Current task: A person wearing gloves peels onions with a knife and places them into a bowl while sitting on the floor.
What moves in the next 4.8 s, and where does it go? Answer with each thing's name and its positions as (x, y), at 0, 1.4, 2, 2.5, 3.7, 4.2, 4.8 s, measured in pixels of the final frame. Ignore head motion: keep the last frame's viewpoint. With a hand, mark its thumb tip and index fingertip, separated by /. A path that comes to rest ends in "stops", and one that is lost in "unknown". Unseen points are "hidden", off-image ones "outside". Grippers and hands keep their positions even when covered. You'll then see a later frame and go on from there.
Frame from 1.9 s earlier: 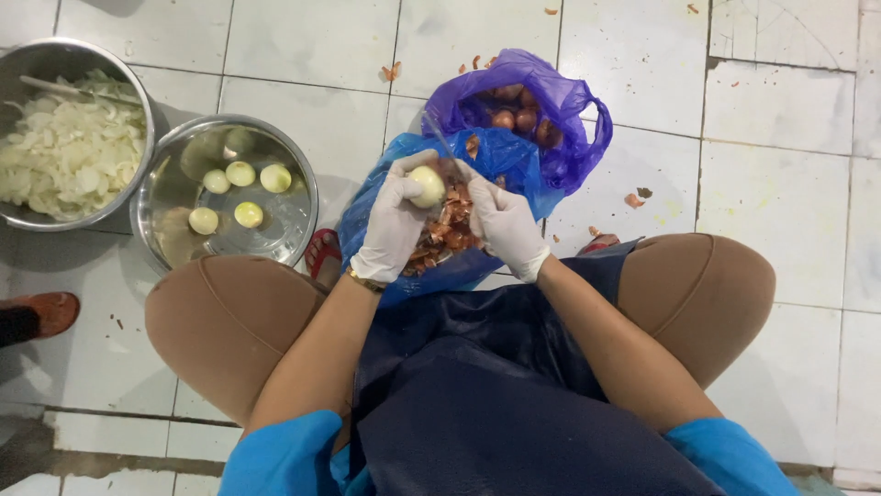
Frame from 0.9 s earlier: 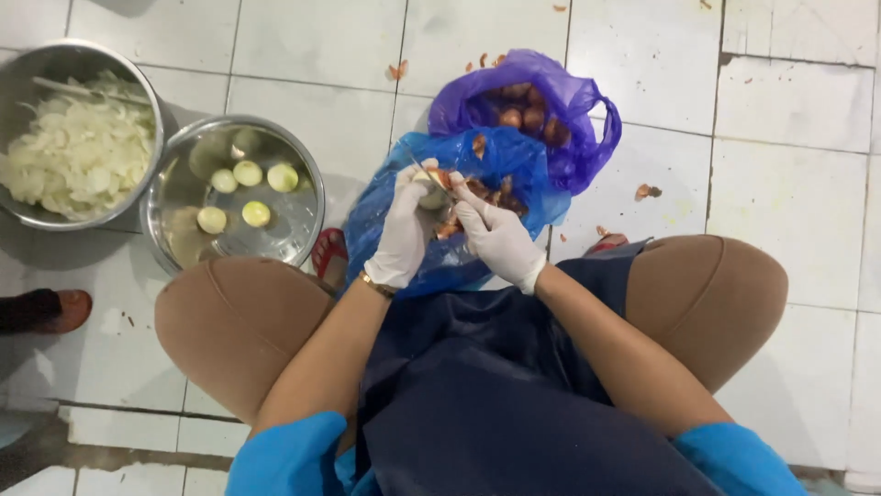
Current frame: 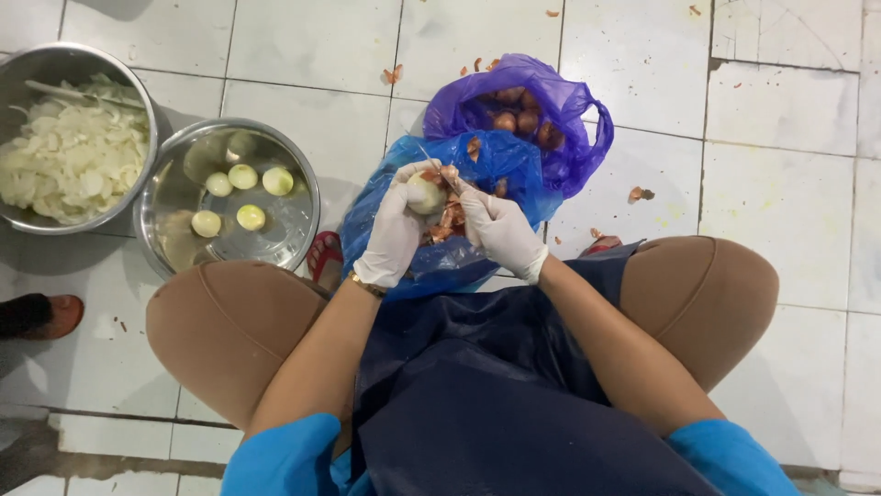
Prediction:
steel knife with red handle: (447, 182) (433, 191) (449, 173) (429, 183) (429, 183) (444, 170) (441, 171)
left hand: (422, 198)/(433, 165) (437, 212)/(426, 176) (428, 214)/(417, 172) (431, 216)/(424, 176) (428, 210)/(421, 173) (422, 221)/(423, 173) (429, 198)/(427, 174)
right hand: (464, 195)/(452, 217) (447, 204)/(440, 179) (469, 187)/(457, 167) (444, 208)/(437, 173) (445, 205)/(437, 178) (461, 189)/(452, 171) (459, 190)/(446, 169)

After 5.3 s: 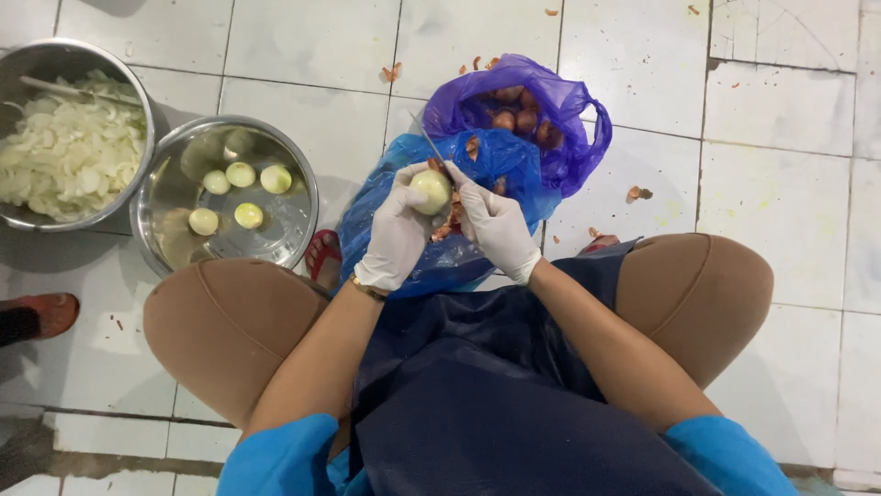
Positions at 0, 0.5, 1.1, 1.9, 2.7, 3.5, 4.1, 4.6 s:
pale peeled onion: (429, 190) (426, 189) (429, 187) (431, 185) (434, 189) (422, 174) (430, 172) (424, 190)
steel knife with red handle: (439, 157) (461, 153) (451, 195) (448, 186) (436, 172) (418, 195) (429, 181) (421, 200)
left hand: (426, 194)/(429, 168) (444, 199)/(427, 151) (410, 175)/(431, 160) (414, 165)/(439, 155) (462, 210)/(424, 163) (407, 167)/(423, 137) (413, 161)/(435, 142) (404, 149)/(434, 183)
right hand: (465, 182)/(451, 170) (489, 177)/(474, 165) (463, 203)/(451, 175) (460, 196)/(449, 173) (460, 199)/(453, 171) (447, 221)/(444, 164) (458, 210)/(458, 151) (455, 226)/(451, 180)

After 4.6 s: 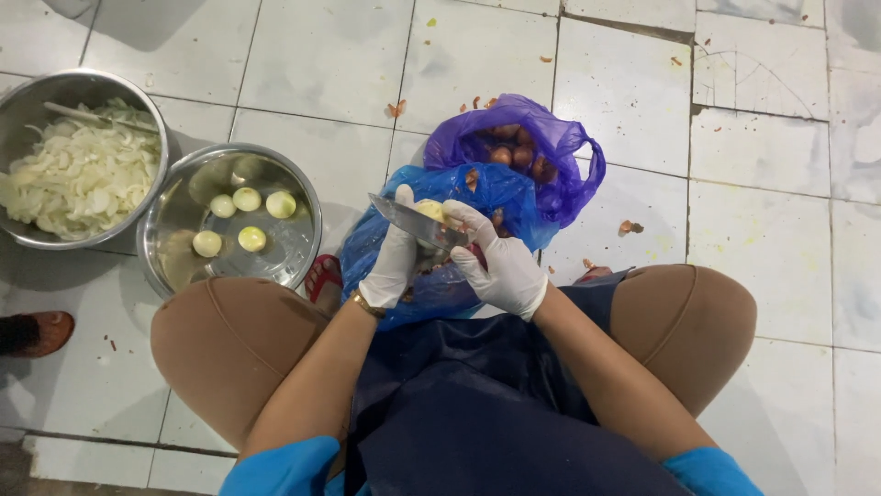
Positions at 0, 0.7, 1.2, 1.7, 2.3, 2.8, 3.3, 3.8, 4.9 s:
pale peeled onion: (429, 218) (428, 234) (426, 233) (430, 229) (430, 220) (431, 232) (443, 230) (432, 217) (430, 208)
steel knife with red handle: (425, 227) (420, 239) (418, 237) (424, 220) (451, 215) (425, 229) (447, 182) (443, 206) (436, 200)
left hand: (412, 180)/(439, 212) (417, 194)/(450, 236) (414, 192)/(443, 242) (419, 195)/(443, 223) (414, 183)/(452, 209) (416, 193)/(447, 239) (443, 214)/(459, 207) (423, 208)/(447, 193) (432, 205)/(422, 192)
right hand: (458, 253)/(455, 209) (453, 260)/(443, 220) (458, 262)/(446, 221) (449, 243)/(440, 210) (477, 230)/(462, 191) (445, 244)/(432, 209) (475, 213)/(469, 182) (470, 235)/(464, 200) (461, 226)/(453, 195)

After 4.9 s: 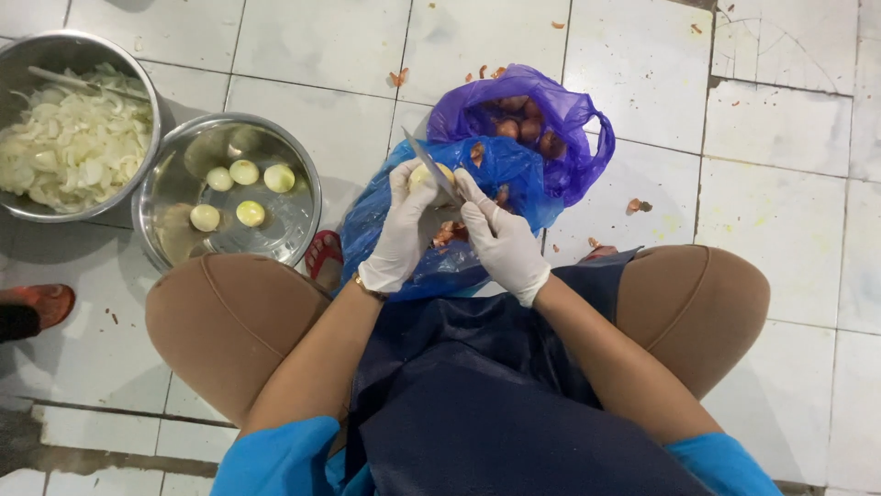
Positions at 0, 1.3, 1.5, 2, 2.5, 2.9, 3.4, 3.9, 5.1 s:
pale peeled onion: (432, 183) (429, 184) (431, 187) (429, 187) (430, 194) (434, 193) (431, 194) (430, 198) (305, 186)
steel knife with red handle: (439, 175) (444, 171) (434, 176) (430, 186) (437, 181) (454, 156) (431, 195) (429, 201) (455, 185)
left hand: (435, 180)/(424, 166) (451, 194)/(428, 164) (450, 196)/(429, 169) (448, 205)/(431, 164) (448, 210)/(437, 173) (443, 210)/(439, 166) (444, 218)/(439, 166) (437, 216)/(436, 167) (314, 181)/(301, 181)
right hand: (465, 202)/(456, 170) (469, 204)/(461, 169) (461, 206)/(458, 171) (461, 211)/(454, 169) (463, 209)/(455, 173) (483, 200)/(472, 170) (458, 220)/(452, 181) (459, 216)/(451, 182) (479, 211)/(471, 187)

